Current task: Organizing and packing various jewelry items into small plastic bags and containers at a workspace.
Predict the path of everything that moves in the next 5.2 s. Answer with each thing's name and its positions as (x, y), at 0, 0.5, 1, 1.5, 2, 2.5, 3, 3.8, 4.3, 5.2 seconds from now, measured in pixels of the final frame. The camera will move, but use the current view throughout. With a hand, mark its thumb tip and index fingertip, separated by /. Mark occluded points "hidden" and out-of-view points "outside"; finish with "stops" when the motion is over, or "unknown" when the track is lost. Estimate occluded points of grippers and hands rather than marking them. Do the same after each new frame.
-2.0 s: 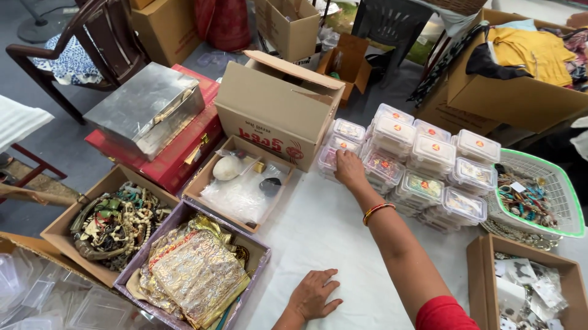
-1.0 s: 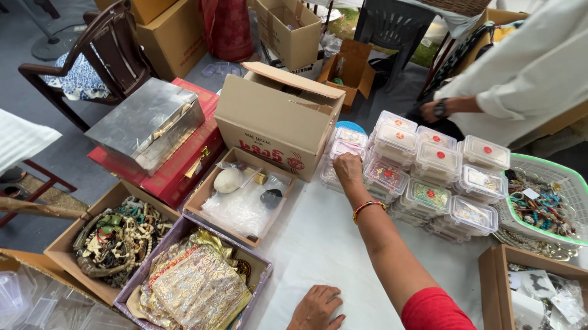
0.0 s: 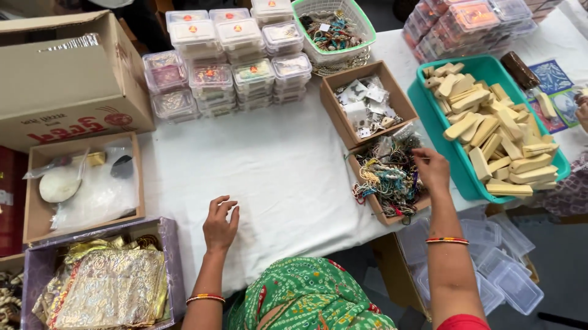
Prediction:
black beaded necklace with yellow tassel: hidden hidden (436, 130) (307, 180) (248, 199) (261, 212) (259, 212) (260, 185) (264, 179) (266, 178)
left hand: (237, 209)/(235, 205) (246, 207)/(244, 203) (256, 209)/(253, 204) (297, 188)/(259, 155) (245, 224)/(228, 218) (221, 208)/(212, 207) (220, 204)/(214, 201) (224, 204)/(217, 198) (221, 205)/(216, 196) (231, 204)/(230, 192)
right hand: (414, 156)/(415, 150) (393, 163)/(391, 159) (474, 104)/(479, 98) (318, 159)/(315, 153) (285, 191)/(281, 181) (293, 178)/(300, 175) (292, 199)/(291, 194) (296, 165)/(295, 162) (242, 211)/(236, 184) (298, 171)/(301, 167)

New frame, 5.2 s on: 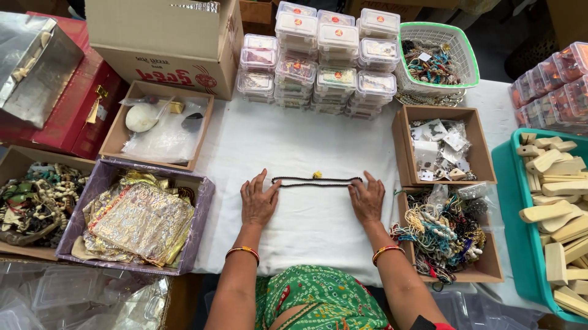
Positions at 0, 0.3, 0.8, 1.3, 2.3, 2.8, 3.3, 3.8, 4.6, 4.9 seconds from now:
left hand: (275, 192)/(279, 180) (280, 192)/(273, 187) (283, 194)/(278, 184) (281, 190)/(273, 175) (284, 193)/(274, 186) (287, 195)/(279, 179) (275, 184)/(270, 177) (298, 170)/(301, 171) (261, 160)/(268, 170) (278, 174)/(269, 169)
right hand: (348, 186)/(353, 184) (349, 186)/(357, 179) (348, 186)/(353, 187) (342, 191)/(344, 183) (352, 191)/(347, 188) (351, 188)/(351, 180) (342, 196)/(347, 191) (316, 178)/(308, 178) (368, 165)/(365, 159) (355, 172)/(365, 160)

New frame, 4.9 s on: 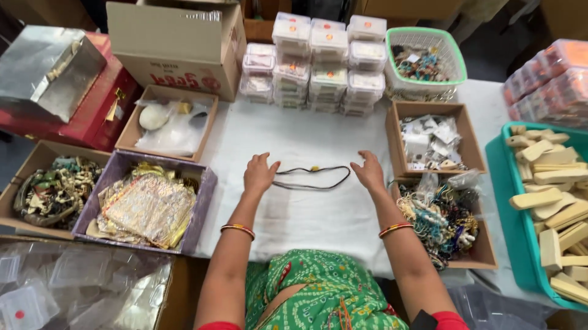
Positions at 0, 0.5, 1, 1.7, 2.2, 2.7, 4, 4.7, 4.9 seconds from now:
black beaded necklace with yellow tassel: (312, 178) (326, 172) (318, 180) (322, 174) (315, 175) (312, 174) (320, 188) (327, 181) (323, 172)
left hand: (278, 164)/(270, 160) (303, 180)/(297, 160) (294, 187)/(297, 167) (303, 156)/(307, 167) (308, 159)/(313, 173) (310, 159)/(312, 153) (315, 163)/(325, 174) (318, 178)/(323, 181) (317, 165)/(324, 167)
right hand: (352, 163)/(361, 152) (307, 185)/(311, 166) (335, 171)/(337, 168) (350, 157)/(342, 155) (324, 167)/(324, 172) (314, 181)/(313, 180) (329, 170)/(324, 166) (332, 167)/(336, 165) (332, 169)/(334, 167)

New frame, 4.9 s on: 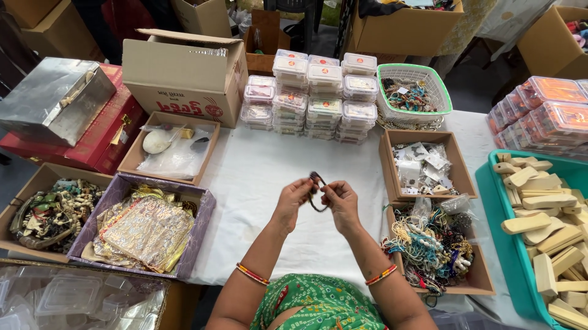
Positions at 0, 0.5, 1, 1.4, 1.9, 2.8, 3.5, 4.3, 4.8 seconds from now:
black beaded necklace with yellow tassel: (318, 191) (306, 184) (315, 194) (314, 195) (315, 197) (294, 199) (270, 192) (300, 194) (301, 198)
left hand: (312, 184)/(319, 187) (310, 183)/(302, 177) (316, 196)/(318, 196) (312, 194)/(318, 195) (310, 183)/(320, 195) (286, 194)/(297, 198) (265, 186)/(272, 191) (191, 152)/(179, 137) (228, 150)/(234, 150)
right hand: (326, 188)/(329, 187) (311, 203)/(309, 195) (320, 191)/(321, 188) (322, 194)/(320, 188) (325, 192)/(324, 186) (300, 198)/(300, 193) (274, 190)/(276, 188) (303, 192)/(305, 189) (304, 195)/(306, 192)

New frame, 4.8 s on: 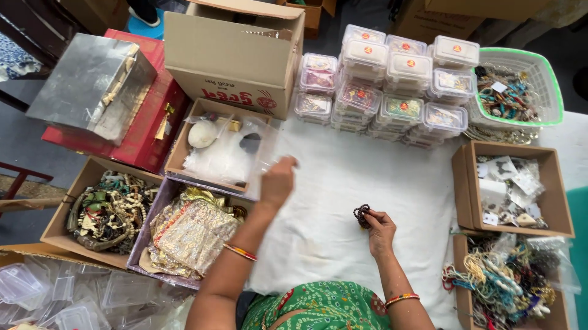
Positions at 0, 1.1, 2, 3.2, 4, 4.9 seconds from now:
black beaded necklace with yellow tassel: (363, 216) (387, 227) (371, 224) (366, 199) (370, 201) (373, 202)
small clear plastic bag: (267, 151) (366, 220) (368, 219) (360, 206) (367, 212) (367, 215)
left hand: (290, 166)/(296, 165) (381, 250)/(395, 235) (382, 253)/(391, 240) (376, 242)/(369, 219) (369, 217)/(365, 211) (348, 233)/(343, 209)
right hand: (367, 214)/(370, 210) (390, 230)/(391, 227) (380, 249)/(377, 232) (366, 232)/(367, 208) (367, 253)/(370, 236) (371, 244)/(371, 236)

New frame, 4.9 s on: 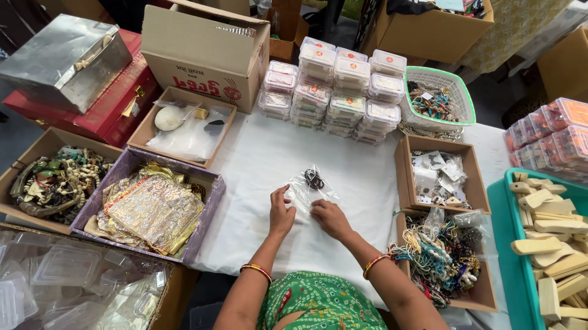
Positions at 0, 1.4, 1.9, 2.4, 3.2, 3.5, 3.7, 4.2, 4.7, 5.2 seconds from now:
black beaded necklace with yellow tassel: (313, 179) (313, 213) (307, 209) (312, 205) (299, 202) (299, 202) (299, 202) (304, 206) stops
small clear plastic bag: (309, 192) (326, 203) (324, 209) (327, 202) (312, 202) (312, 202) (312, 202) (317, 207) stops
left hand: (291, 208)/(288, 186) (308, 205)/(312, 201) (298, 202)/(304, 202) (301, 203)/(301, 203) (299, 220)/(292, 198) (308, 269)/(318, 253) (300, 229)/(306, 222) (304, 204)/(307, 195) (302, 209)/(307, 198) (312, 210)/(308, 203)
right hand: (311, 217)/(312, 211) (345, 204)/(344, 201) (353, 202)/(348, 202) (346, 196)/(349, 199) (343, 220)/(350, 210) (320, 268)/(319, 252) (327, 245)/(330, 231) (330, 211)/(332, 203) (327, 211)/(332, 205) (335, 204)/(335, 203)

